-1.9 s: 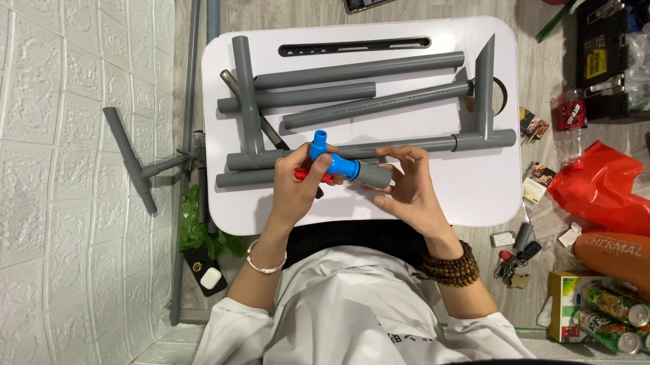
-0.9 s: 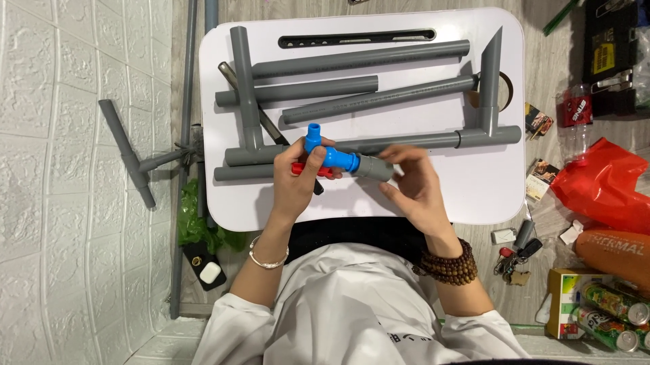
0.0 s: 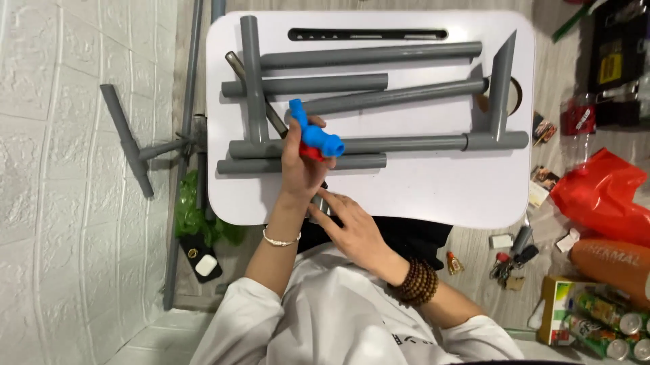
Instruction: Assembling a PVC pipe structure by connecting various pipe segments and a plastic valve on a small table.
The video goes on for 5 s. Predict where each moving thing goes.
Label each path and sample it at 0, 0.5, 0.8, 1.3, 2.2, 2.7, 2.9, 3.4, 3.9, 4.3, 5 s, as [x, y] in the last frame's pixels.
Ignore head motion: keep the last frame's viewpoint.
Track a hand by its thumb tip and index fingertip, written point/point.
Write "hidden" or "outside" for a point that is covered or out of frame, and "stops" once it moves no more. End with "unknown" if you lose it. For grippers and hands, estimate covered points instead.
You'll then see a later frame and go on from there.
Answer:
blue plastic valve with red handle: [315, 136] [315, 150] [332, 165] [343, 180] [380, 241] [379, 237] [381, 234] [377, 241] [370, 253] [371, 217] [381, 240]
short gray threaded PVC adapter: [320, 206] [405, 134] [404, 128] [401, 129] [395, 130] stops
left hand: [287, 118]/[319, 121] [295, 129]/[330, 139] [313, 136]/[344, 152] [320, 176]/[343, 159] [362, 240]/[366, 222] [367, 215]/[366, 217] [366, 215]/[365, 217] [364, 215]/[363, 216] [376, 201]/[362, 231] [367, 172]/[346, 210] [372, 198]/[369, 209]
right hand: [319, 220]/[309, 205] [400, 140]/[415, 122] [394, 129]/[414, 115] [390, 219]/[374, 140] [371, 250]/[386, 215] [370, 240]/[379, 213] [373, 240]/[380, 212] [357, 248]/[372, 239] [373, 236]/[365, 232] [364, 228]/[374, 196] [366, 233]/[372, 222]

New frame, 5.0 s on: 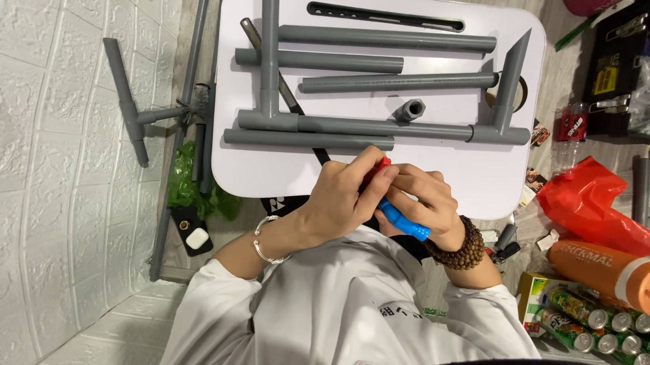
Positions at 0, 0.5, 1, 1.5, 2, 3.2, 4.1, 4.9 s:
blue plastic valve with red handle: [394, 213] [403, 208] [397, 199] [394, 184] [391, 186] [395, 169] [394, 181] [386, 177]
left hand: [392, 170]/[386, 181] [395, 188]/[391, 184] [388, 196]/[389, 186] [386, 179]/[386, 171] [386, 204]/[379, 185] [390, 195]/[382, 165] [386, 186]/[391, 163] [376, 184]/[383, 167]
right hand: [378, 206]/[385, 195] [382, 208]/[390, 195] [382, 199]/[384, 191] [388, 182]/[383, 179] [386, 179]/[378, 182] [403, 152]/[390, 159] [382, 198]/[392, 164] [375, 190]/[390, 162]

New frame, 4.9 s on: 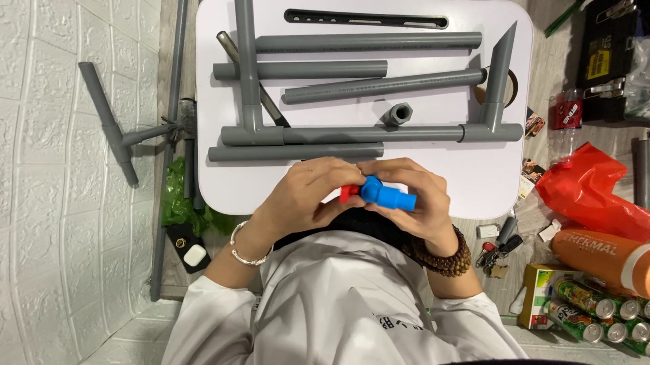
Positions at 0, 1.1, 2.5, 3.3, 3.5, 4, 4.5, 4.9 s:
blue plastic valve with red handle: [374, 192] [377, 194] [425, 314] [409, 160] [401, 161] [407, 158] [394, 178] [418, 323]
left hand: [363, 201]/[369, 183] [357, 198]/[355, 167] [366, 321]/[378, 329] [393, 190]/[388, 156] [392, 177]/[383, 145] [403, 182]/[408, 159] [389, 207]/[403, 197] [393, 308]/[397, 299]
right hand: [364, 206]/[377, 176] [380, 199]/[382, 179] [436, 318]/[447, 317] [400, 185]/[383, 180] [389, 183]/[379, 172] [413, 176]/[390, 193] [405, 185]/[393, 197] [409, 290]/[421, 290]

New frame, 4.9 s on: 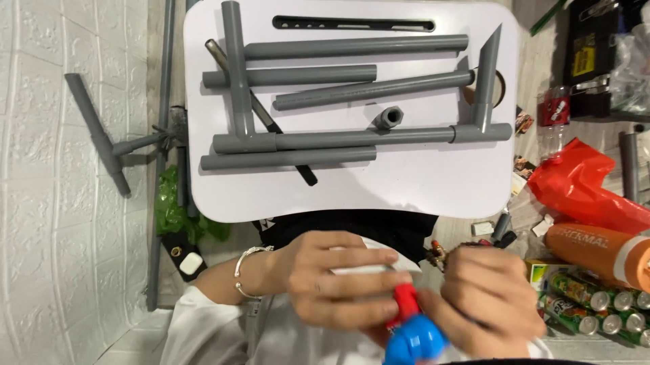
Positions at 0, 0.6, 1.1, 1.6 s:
blue plastic valve with red handle: [414, 331] [417, 347] [399, 217] [390, 181]
left hand: [389, 316]/[393, 308] [397, 357]/[402, 323] [391, 267]/[387, 193] [385, 221]/[378, 178]
right hand: [404, 298]/[416, 297] [414, 302]/[453, 329] [398, 242]/[401, 200] [398, 181]/[378, 171]

